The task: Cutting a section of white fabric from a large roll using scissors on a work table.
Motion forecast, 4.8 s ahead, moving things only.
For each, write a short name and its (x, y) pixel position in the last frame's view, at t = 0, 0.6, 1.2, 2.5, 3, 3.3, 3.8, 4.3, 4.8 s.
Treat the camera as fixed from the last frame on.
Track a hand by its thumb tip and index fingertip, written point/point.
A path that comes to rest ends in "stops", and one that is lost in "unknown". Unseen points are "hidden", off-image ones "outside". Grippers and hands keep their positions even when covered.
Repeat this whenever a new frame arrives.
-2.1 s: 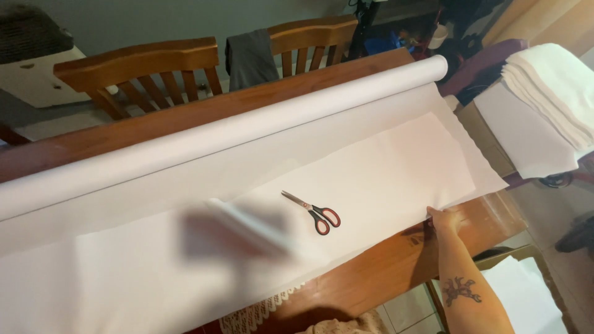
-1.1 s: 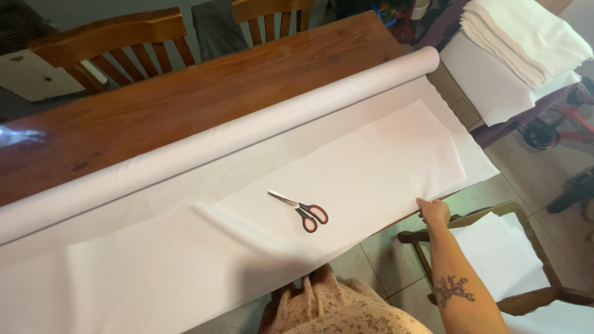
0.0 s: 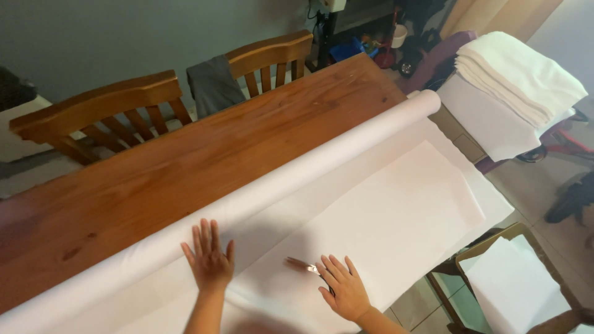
red and black scissors: (314, 269) (314, 269) (314, 269) (324, 170) (336, 168) stops
large roll of white fabric: (232, 210) (204, 153) (197, 140) (239, 106) stops
cut strip of white fabric: (311, 274) (311, 274) (311, 274) (311, 274) (311, 274) (311, 274) (311, 274) (380, 230) (387, 226)
left hand: (231, 240)/(212, 221) (203, 154)/(187, 144) (196, 140)/(173, 127) unknown
right hand: (320, 287)/(317, 264) (324, 286)/(317, 264) (323, 285)/(318, 266) (324, 176)/(328, 168) (453, 177)/(461, 174) (449, 168)/(445, 177) (472, 196)/(471, 191) (438, 167)/(453, 175) (457, 175)/(471, 181)

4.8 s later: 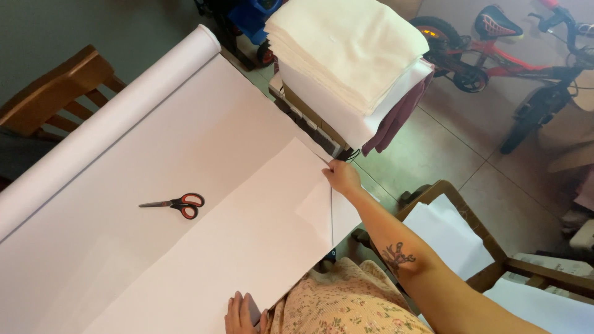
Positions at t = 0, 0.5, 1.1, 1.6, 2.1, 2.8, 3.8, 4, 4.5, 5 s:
left hand: (267, 309)/(248, 293) (269, 308)/(257, 293) (268, 305)/(257, 291) (267, 305)/(257, 292) (266, 304)/(256, 292) (289, 288)/(276, 269) (245, 326)/(243, 317) (246, 325)/(245, 320) (246, 327)/(249, 322) (248, 331)/(251, 320)
right hand: (325, 169)/(337, 176) (331, 164)/(339, 172) (319, 195)/(312, 191) (343, 189)/(345, 183) (361, 189)/(362, 191) (360, 187)/(373, 196) (365, 192)/(373, 200) (365, 192)/(373, 198) (368, 193)/(376, 198) (368, 193)/(378, 198)

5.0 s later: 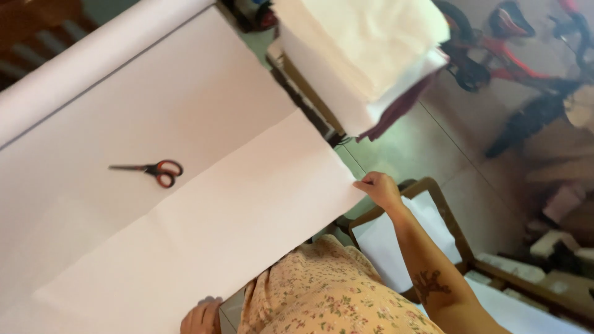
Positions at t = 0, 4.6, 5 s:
red and black scissors: (148, 169) outside outside
cut strip of white fabric: (176, 255) outside outside
right hand: (356, 184)/(365, 190) outside outside

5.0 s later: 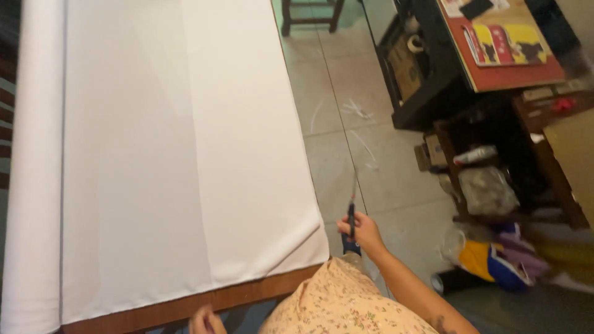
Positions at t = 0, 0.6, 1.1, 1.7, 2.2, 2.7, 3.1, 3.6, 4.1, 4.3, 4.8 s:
red and black scissors: (352, 209) (325, 207) (325, 209) (329, 223) (332, 232) (336, 227) (334, 231) (340, 229) (285, 305) (252, 324) (209, 324)
cut strip of white fabric: (243, 97) (236, 82) (238, 83) (240, 83) (238, 97) (243, 107) (243, 114) (229, 121) stops
left hand: (209, 311)/(207, 305) (215, 260)/(212, 261) (218, 265)/(207, 277) (217, 270)/(214, 279) (215, 273)/(207, 270) (216, 280)/(205, 270) (232, 289)/(228, 277) (232, 302)/(224, 284) (193, 289)/(199, 287) (196, 290)/(207, 287) (197, 295)/(207, 295)
right hand: (337, 224)/(344, 222) (312, 227)/(318, 221) (314, 231)/(318, 226) (320, 247)/(324, 243) (323, 255)/(329, 253) (325, 249)/(335, 249) (322, 255)/(332, 252) (330, 249)/(340, 245) (280, 324)/(291, 330) outside outside

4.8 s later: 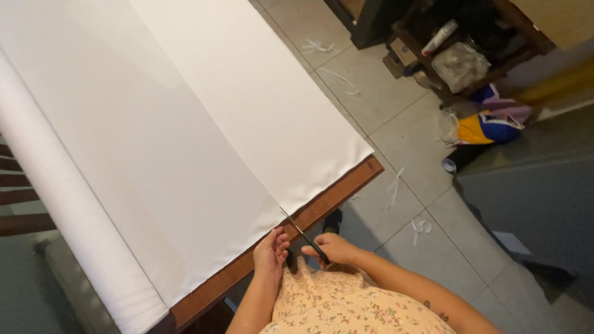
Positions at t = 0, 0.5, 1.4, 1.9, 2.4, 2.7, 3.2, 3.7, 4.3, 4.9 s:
red and black scissors: (303, 235) (301, 235) (300, 234) (294, 228) (292, 223) (291, 221) (287, 218) (283, 215) (273, 206) (270, 202)
left hand: (275, 230)/(281, 229) (282, 220)/(284, 227) (284, 220)/(281, 231) (283, 221)/(281, 231) (282, 222)/(279, 232) stops
right hand: (300, 250)/(319, 258) (306, 251)/(313, 261) (304, 248)/(315, 258) (298, 248)/(311, 257) (299, 241)/(307, 254) (295, 240)/(306, 254) (288, 237)/(299, 248) (275, 235)/(291, 244) (261, 223)/(284, 231) (257, 219)/(280, 226)

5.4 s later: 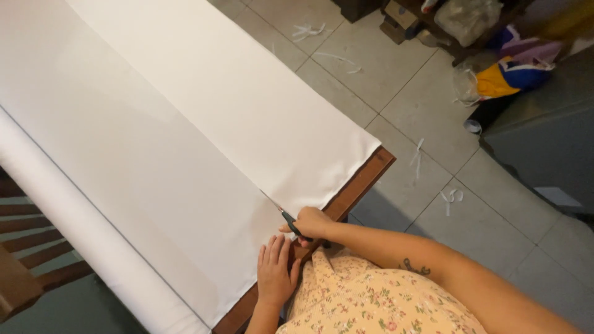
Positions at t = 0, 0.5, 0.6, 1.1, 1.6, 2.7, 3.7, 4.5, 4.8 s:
red and black scissors: (285, 214) (284, 214) (284, 214) (272, 208) (269, 205) (249, 186) (241, 181) (228, 170) (223, 165)
left hand: (298, 259)/(288, 239) (309, 243)/(302, 214) (305, 244)/(306, 215) (306, 239)/(310, 226) (303, 248)/(306, 235) (299, 243)/(307, 221) (287, 223)/(274, 210) (286, 223)/(278, 194) (285, 222)/(276, 193)
right hand: (279, 230)/(298, 242) (281, 228)/(298, 240) (281, 228)/(298, 235) (274, 214)/(284, 235) (261, 224)/(283, 231) (243, 203)/(266, 208) (235, 197)/(258, 202) (220, 186)/(245, 196) (215, 181)/(239, 190)

